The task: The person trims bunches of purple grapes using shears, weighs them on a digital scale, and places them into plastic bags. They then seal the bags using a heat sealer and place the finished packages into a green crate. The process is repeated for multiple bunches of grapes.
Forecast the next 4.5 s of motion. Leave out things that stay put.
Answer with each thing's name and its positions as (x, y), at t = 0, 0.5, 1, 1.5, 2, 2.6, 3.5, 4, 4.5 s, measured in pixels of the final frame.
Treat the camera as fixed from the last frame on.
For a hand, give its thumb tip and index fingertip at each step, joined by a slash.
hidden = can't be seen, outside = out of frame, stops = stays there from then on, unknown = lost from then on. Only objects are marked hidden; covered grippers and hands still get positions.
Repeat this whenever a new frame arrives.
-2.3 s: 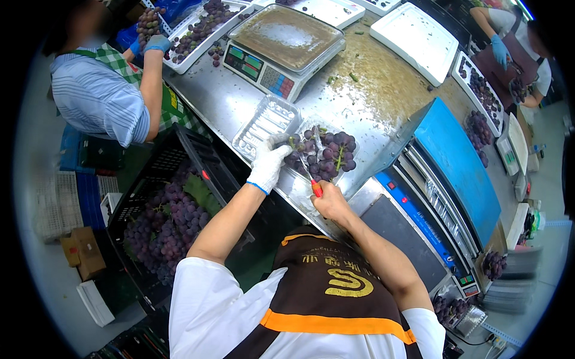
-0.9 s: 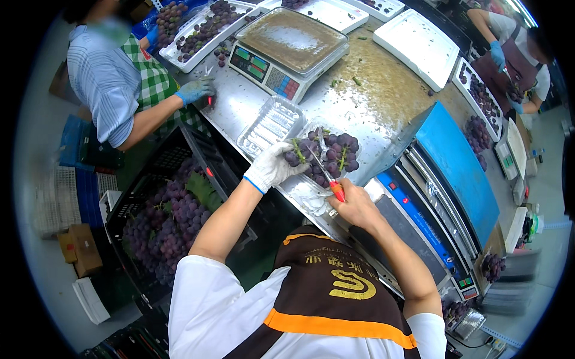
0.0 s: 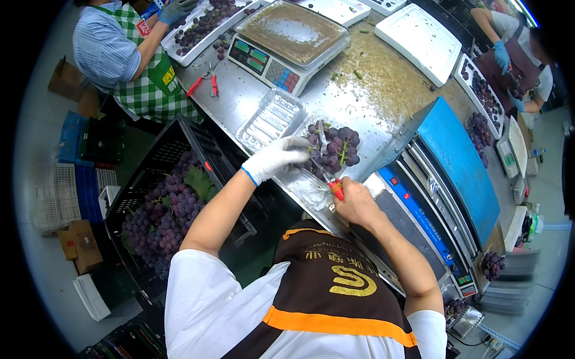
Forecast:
red-handled shears: (331, 183) (336, 180) (354, 204) (410, 242) (423, 284) (425, 275) stops
small grape cluster: (303, 153) (298, 155) (306, 146) (392, 177) (472, 256) (491, 224) (482, 221) (489, 229) (482, 226)
left hand: (304, 154)/(308, 144) (295, 137)/(307, 146) (291, 129)/(317, 136) (393, 161)/(401, 160) (479, 248)/(477, 248) (495, 226)/(493, 225) (491, 219)/(484, 213) (498, 226)/(491, 218) (498, 220)/(484, 218)
right hand: (338, 196)/(344, 188) (339, 197)/(345, 191) (349, 222)/(358, 213) (391, 246)/(405, 234) (409, 285)/(423, 281) (413, 277)/(428, 272) stops

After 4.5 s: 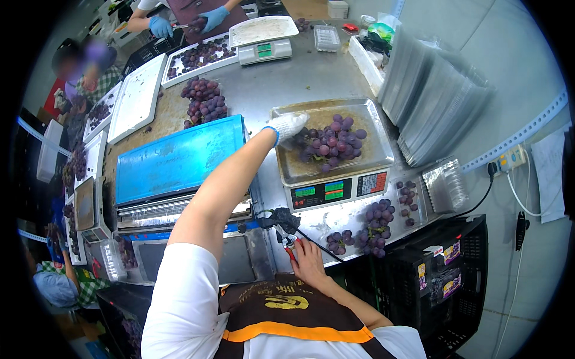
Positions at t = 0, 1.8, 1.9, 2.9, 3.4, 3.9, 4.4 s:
left hand: (306, 111)/(302, 128) (260, 341)/(259, 337) (260, 342)/(259, 337) (253, 327)/(251, 327) (254, 330)/(250, 332) (251, 323)/(250, 325) (266, 320)/(265, 321)
right hand: (294, 261)/(297, 242) (282, 297)/(276, 288) (277, 299)/(271, 290) (213, 253)/(210, 250) (209, 250)/(206, 248) (218, 252)/(215, 251) (244, 293)/(241, 294)

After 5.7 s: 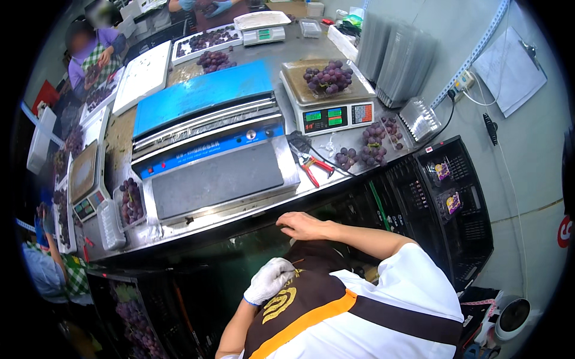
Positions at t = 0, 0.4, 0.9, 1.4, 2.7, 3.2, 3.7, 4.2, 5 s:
red-handled shears: (309, 165) (309, 165) (309, 165) (309, 165) (309, 165) (309, 165) (309, 165) (305, 166) (286, 98)
clear plastic tray of purple grapes: (328, 79) (328, 79) (326, 84) (327, 87) (195, 86) (206, 89) (194, 82) stops
left hand: (292, 276)/(292, 273) (293, 152)/(293, 149) (304, 101)/(293, 94) (305, 106)/(298, 91) (180, 110)/(183, 96) (177, 116)/(183, 111) (167, 111)/(172, 106) (169, 107)/(177, 103) (175, 105)/(177, 103)
right hand: (283, 230)/(278, 224) (339, 118)/(335, 116) (347, 87)/(345, 89) (344, 88)/(347, 90) (234, 81)/(236, 82) (224, 73)/(221, 73) (264, 60)/(267, 60) (314, 185)/(317, 161) (292, 111)/(290, 96)

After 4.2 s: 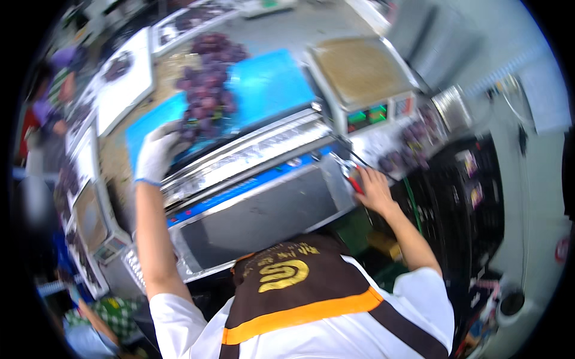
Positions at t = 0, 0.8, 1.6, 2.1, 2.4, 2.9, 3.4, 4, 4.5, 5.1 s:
red-handled shears: (350, 175) (358, 136) (221, 120) (218, 120) (217, 120) (219, 119) (267, 188) (379, 191) (352, 177) (353, 176)
left hand: (177, 134)/(184, 122) (186, 135)/(186, 126) (192, 130)/(193, 122) (193, 130)/(193, 123) (193, 129)/(194, 123) (194, 130)/(193, 122) (226, 189)/(232, 174) (212, 263)/(208, 262) (212, 216)/(211, 214) (185, 154)/(186, 143)
right hand: (359, 193)/(363, 169) (365, 151)/(361, 127) (261, 123)/(259, 108) (257, 122)/(255, 106) (260, 118)/(254, 107) (267, 116)/(256, 105) (310, 191)/(293, 168) (370, 199)/(384, 181) (353, 186)/(360, 168) (282, 57)/(278, 51)

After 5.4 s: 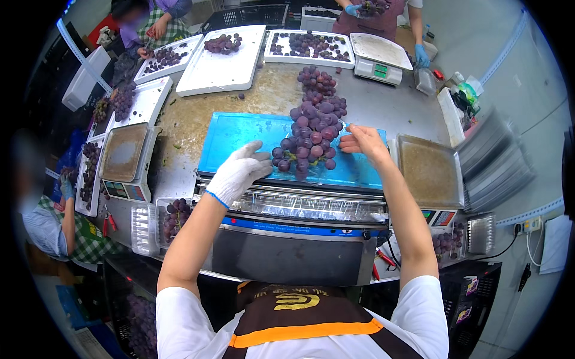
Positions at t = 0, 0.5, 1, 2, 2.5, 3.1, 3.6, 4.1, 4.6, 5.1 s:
clear plastic tray of purple grapes: (308, 142) (308, 139) (300, 151) stops
sheet of clear plastic wrap: hidden hidden hidden (301, 205) (303, 206) (305, 178) (302, 140) (298, 156) stops
left hand: (262, 164)/(263, 145) (258, 159)/(260, 140) (253, 159)/(254, 142) (218, 195)/(211, 195) (236, 194)/(233, 199) (138, 147)/(148, 164) (245, 91)/(252, 96) (253, 139)/(258, 138) (246, 168)/(251, 150) (256, 167)/(258, 164)
right hand: (351, 122)/(345, 130) (319, 102)/(320, 117) (284, 114)/(295, 126) (386, 192)/(395, 198) (373, 209)/(377, 215) (467, 173)/(458, 176) (350, 115)/(346, 119) (345, 145)/(340, 145) (355, 164)/(349, 165) (340, 160)/(336, 165)

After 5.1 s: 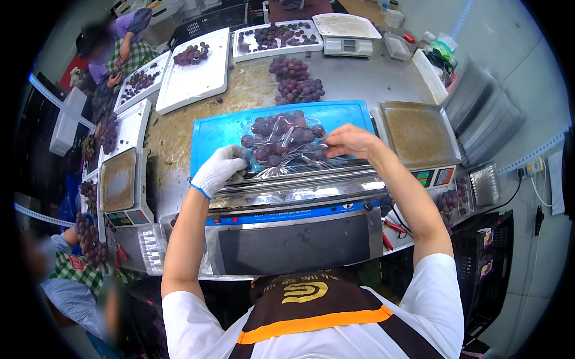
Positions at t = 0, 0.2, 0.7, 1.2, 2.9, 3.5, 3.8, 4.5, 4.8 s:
clear plastic tray of purple grapes: (284, 142) (285, 142) (284, 148) (287, 178) (299, 274) (311, 239) (329, 216) (399, 185) (429, 174)
sheet of clear plastic wrap: (284, 145) (286, 145) (286, 150) (288, 177) (300, 270) (312, 237) (329, 212) (389, 185) (418, 174)
left hand: (245, 163)/(247, 160) (246, 162)/(247, 160) (245, 168)/(244, 165) (244, 199)/(242, 193) (257, 272)/(274, 244) (275, 269)/(281, 233) (292, 253)/(299, 212) (349, 213)/(357, 184) (389, 201)/(395, 181)
right hand: (325, 139)/(323, 145) (326, 139)/(325, 145) (326, 144)/(328, 149) (340, 171)/(335, 177) (288, 239)/(270, 240) (369, 211)/(344, 200) (383, 197)/(369, 186) (501, 115)/(503, 112) (500, 97)/(503, 101)

